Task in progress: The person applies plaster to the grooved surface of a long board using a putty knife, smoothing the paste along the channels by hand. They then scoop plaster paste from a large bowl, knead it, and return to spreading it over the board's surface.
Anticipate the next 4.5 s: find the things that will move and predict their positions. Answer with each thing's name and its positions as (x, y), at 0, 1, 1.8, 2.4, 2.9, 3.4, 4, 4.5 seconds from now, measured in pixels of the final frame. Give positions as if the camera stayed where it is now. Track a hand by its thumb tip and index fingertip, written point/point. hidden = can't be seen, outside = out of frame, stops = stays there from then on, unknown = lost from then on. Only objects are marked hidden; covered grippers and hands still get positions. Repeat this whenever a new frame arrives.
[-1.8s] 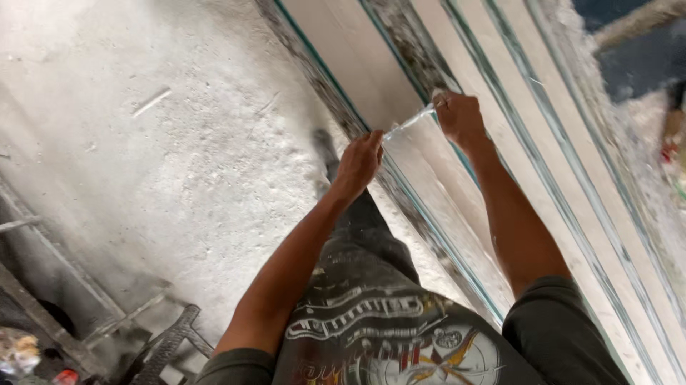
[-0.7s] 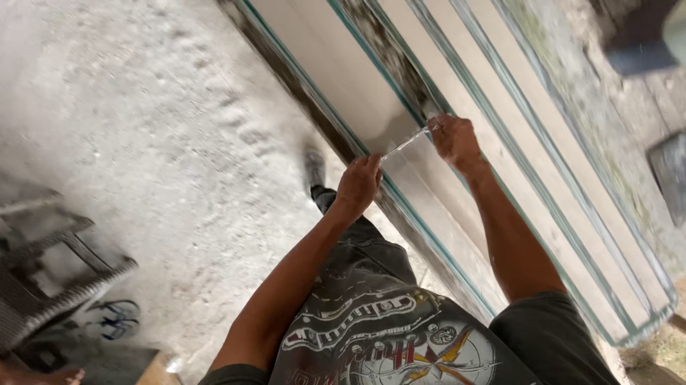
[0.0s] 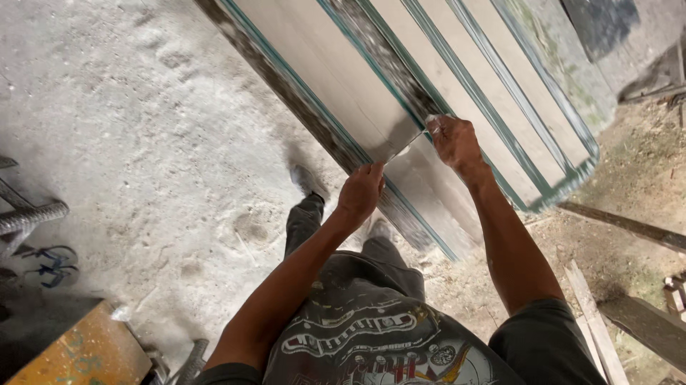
long flat metal scraper blade: (405, 148) (432, 183) (366, 162) (379, 180) (390, 187) (363, 172) (370, 152) (364, 153)
left hand: (383, 176)/(381, 162) (411, 212)/(411, 198) (356, 209)/(352, 196) (368, 224)/(361, 212) (380, 233)/(373, 220) (359, 221)/(350, 208) (362, 204)/(353, 191) (358, 204)/(348, 192)
right hand: (430, 119)/(438, 130) (455, 161)/(453, 163) (374, 177)/(395, 165) (402, 222)/(425, 204) (462, 226)/(476, 207) (407, 152)/(423, 133) (448, 170)/(453, 151) (431, 185)/(437, 144)

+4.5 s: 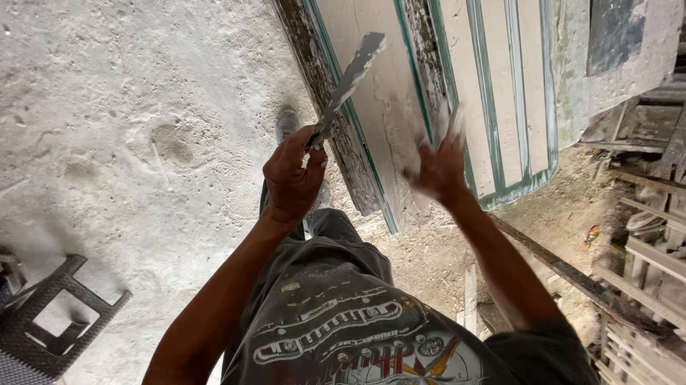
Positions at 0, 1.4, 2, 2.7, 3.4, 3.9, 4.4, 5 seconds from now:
long flat metal scraper blade: (347, 86) (362, 67) (397, 107) (406, 158) (440, 234) (454, 144) (370, 36) (359, 14)
left hand: (321, 144)/(314, 126) (330, 127)/(327, 109) (359, 139)/(363, 120) (369, 183)/(375, 169) (403, 249)/(406, 240) (407, 191)/(411, 170) (325, 76)/(330, 54) (321, 40)/(326, 20)
right hand: (397, 155)/(417, 114) (441, 85)/(434, 86) (435, 93)/(427, 99) (447, 152)/(433, 148) (470, 233)/(474, 218) (436, 257)/(436, 254) (430, 82)/(439, 63) outside

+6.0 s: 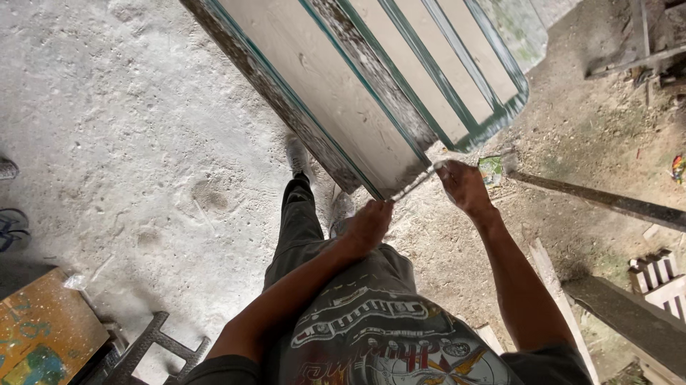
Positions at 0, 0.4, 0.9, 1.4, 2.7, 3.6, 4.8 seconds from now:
long flat metal scraper blade: (414, 183) (340, 142) (141, 78) outside outside outside hidden
left hand: (387, 215)/(389, 209) (323, 181)/(325, 168) (164, 132)/(174, 128) outside outside outside outside
right hand: (439, 168)/(439, 174) (400, 176)/(421, 159) (229, 17)/(266, 13) outside outside outside outside

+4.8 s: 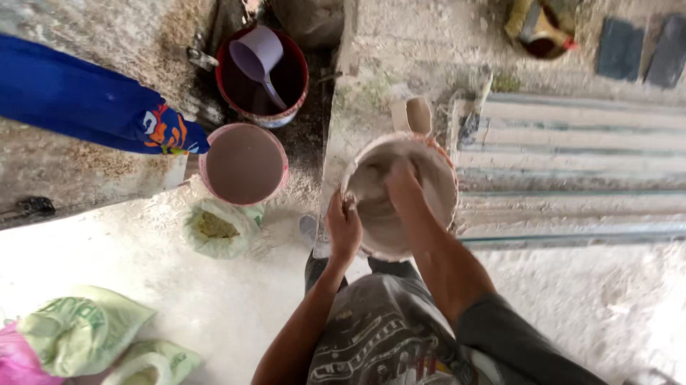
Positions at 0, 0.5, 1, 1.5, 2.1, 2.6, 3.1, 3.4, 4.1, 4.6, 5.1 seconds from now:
large plaster-coated mixing bucket: (399, 196) (399, 199) (401, 203) (416, 206) (463, 224) (479, 234) (442, 202) (428, 203) (428, 200) (486, 218) (480, 221)
left hand: (348, 201)/(345, 184) (337, 203)/(337, 185) (336, 199)/(338, 193) (346, 201)/(351, 192) (390, 199)/(394, 183) (405, 212)/(415, 191) (360, 185)/(363, 179) (349, 188)/(351, 182) (349, 195)/(351, 188) (401, 186)/(408, 168) (406, 192)/(410, 180)
right hand: (370, 177)/(381, 157) (370, 222)/(363, 194) (341, 204)/(353, 181) (355, 186)/(367, 168) (376, 203)/(379, 188) (363, 211)/(360, 199) (455, 212)/(447, 212) (483, 207)/(474, 204) (475, 200)/(472, 199) (357, 162)/(353, 162) (373, 201)/(368, 198)

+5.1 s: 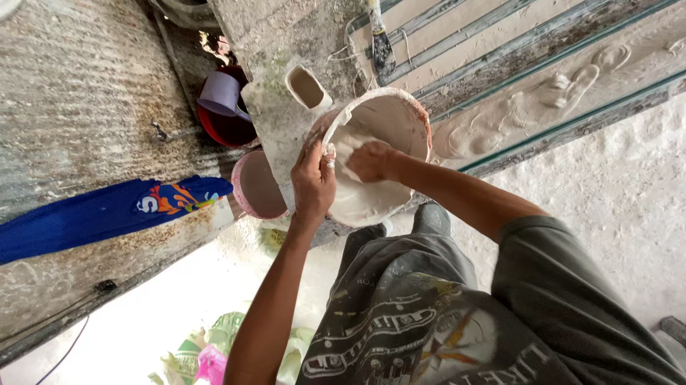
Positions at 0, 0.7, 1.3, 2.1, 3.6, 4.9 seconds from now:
large plaster-coated mixing bucket: (372, 156) (379, 150) (342, 150) (338, 161) (360, 153) (370, 154)
left hand: (329, 153)/(327, 139) (343, 145)/(345, 136) (289, 164)/(290, 162) (286, 184)/(287, 181) (312, 147)/(311, 122) (337, 143)/(333, 124)
right hand: (356, 163)/(353, 162) (328, 175)/(327, 160) (439, 148)/(437, 125) (652, 31)/(672, 26) (319, 174)/(314, 167) (352, 158)/(349, 147)

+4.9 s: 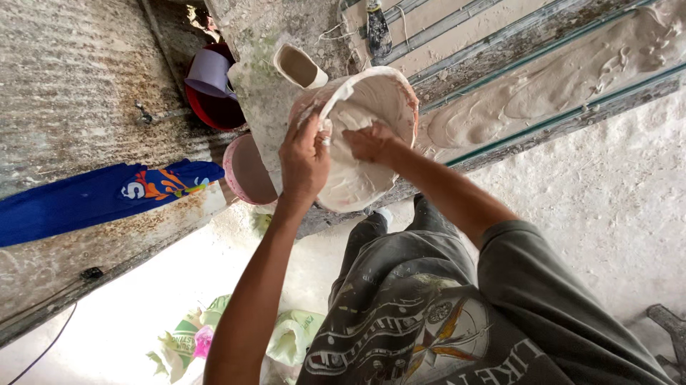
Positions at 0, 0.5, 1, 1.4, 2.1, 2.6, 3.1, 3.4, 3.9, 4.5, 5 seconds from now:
large plaster-coated mixing bucket: (359, 139) (358, 121) (313, 129) (328, 136) (345, 136) (354, 142) (357, 135) (334, 129) (349, 132) (355, 145) (352, 133)
left hand: (326, 127)/(322, 107) (313, 110)/(313, 95) (254, 147)/(261, 143) (270, 147)/(271, 138) (294, 123)/(290, 101) (315, 133)/(311, 107) (316, 135)/(316, 118) (281, 135)/(278, 119) (299, 136)/(293, 112) (310, 147)/(307, 128) (306, 130)/(300, 111)
right hand: (344, 141)/(341, 130) (337, 132)/(321, 132) (453, 101)/(451, 101) (462, 78)/(450, 91) (292, 173)/(290, 151) (351, 142)/(353, 130) (346, 146)/(341, 149) (462, 93)/(459, 93) (388, 141)/(382, 127) (300, 172)/(300, 150) (280, 133)/(286, 106)

